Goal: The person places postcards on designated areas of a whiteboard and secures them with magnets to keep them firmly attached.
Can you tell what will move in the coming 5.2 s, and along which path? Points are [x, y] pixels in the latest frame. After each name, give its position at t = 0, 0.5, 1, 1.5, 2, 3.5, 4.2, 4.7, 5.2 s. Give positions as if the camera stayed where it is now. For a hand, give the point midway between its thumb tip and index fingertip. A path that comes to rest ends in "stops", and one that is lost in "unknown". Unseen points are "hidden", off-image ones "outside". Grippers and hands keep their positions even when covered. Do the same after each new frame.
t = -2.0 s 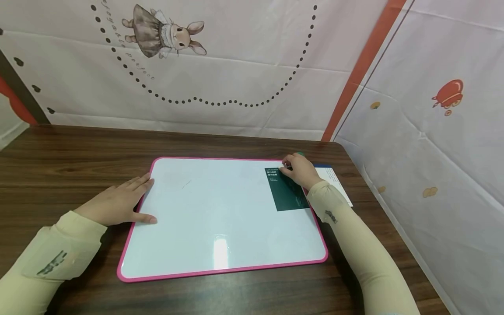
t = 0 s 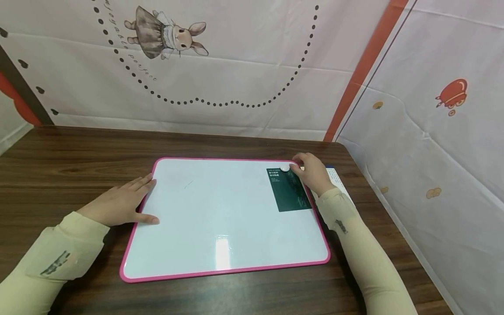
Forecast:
right hand: [289, 163] [298, 164] [305, 164] [309, 164] [314, 166] [320, 185] stops

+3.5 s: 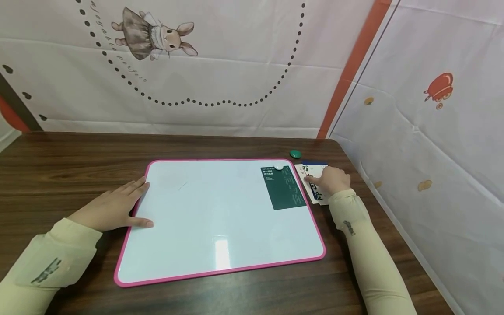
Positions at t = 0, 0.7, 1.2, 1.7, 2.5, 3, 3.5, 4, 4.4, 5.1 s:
white postcard with black calligraphy: [318, 185] [316, 184] [316, 183] [316, 183] [315, 183] [312, 182] [310, 182] [306, 184] [296, 185] [285, 186]
right hand: [313, 182] [311, 182] [312, 182] [312, 181] [309, 178] [308, 176] [306, 176] [301, 175] [293, 173] [280, 173]

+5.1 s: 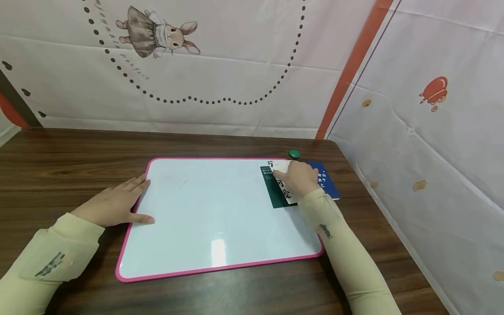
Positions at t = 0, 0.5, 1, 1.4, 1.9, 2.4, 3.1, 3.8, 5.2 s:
white postcard with black calligraphy: [288, 182] [272, 184] [261, 186] [253, 187] [248, 188] stops
right hand: [280, 172] [262, 175] [249, 181] [241, 181] [236, 180] [231, 178] [230, 179] [232, 180] [240, 178]

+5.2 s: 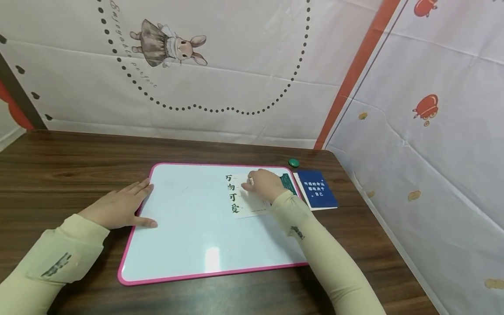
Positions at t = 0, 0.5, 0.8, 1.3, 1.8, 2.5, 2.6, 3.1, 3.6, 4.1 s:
right hand: [242, 184] [246, 178] [249, 173] [256, 168] [262, 165] [276, 162] [278, 162] [287, 163] [290, 162] [292, 162]

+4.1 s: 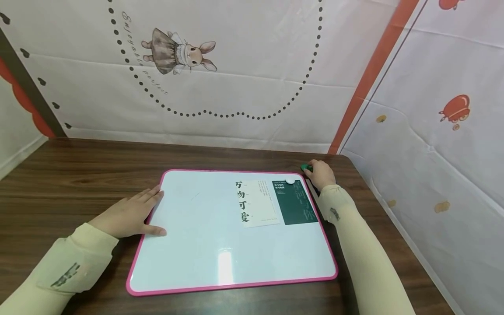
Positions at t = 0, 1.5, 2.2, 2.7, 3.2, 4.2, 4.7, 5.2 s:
round green magnet: [306, 167] [305, 168] [305, 167] [306, 167] [306, 166] [301, 165] [296, 166] [292, 165]
right hand: [305, 167] [304, 167] [305, 167] [305, 166] [305, 166] [300, 165] [294, 165] [289, 166]

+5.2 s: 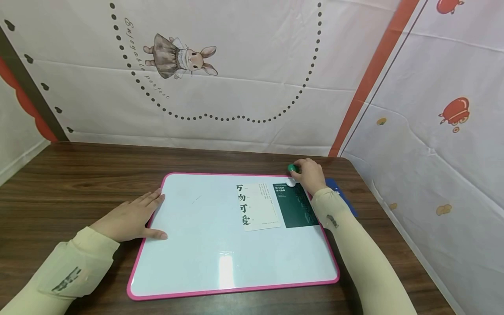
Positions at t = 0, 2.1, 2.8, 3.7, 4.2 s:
round green magnet: [292, 168] [277, 169] [273, 172] [267, 174] [264, 175]
right hand: [290, 169] [274, 171] [269, 173] [263, 176] [261, 177]

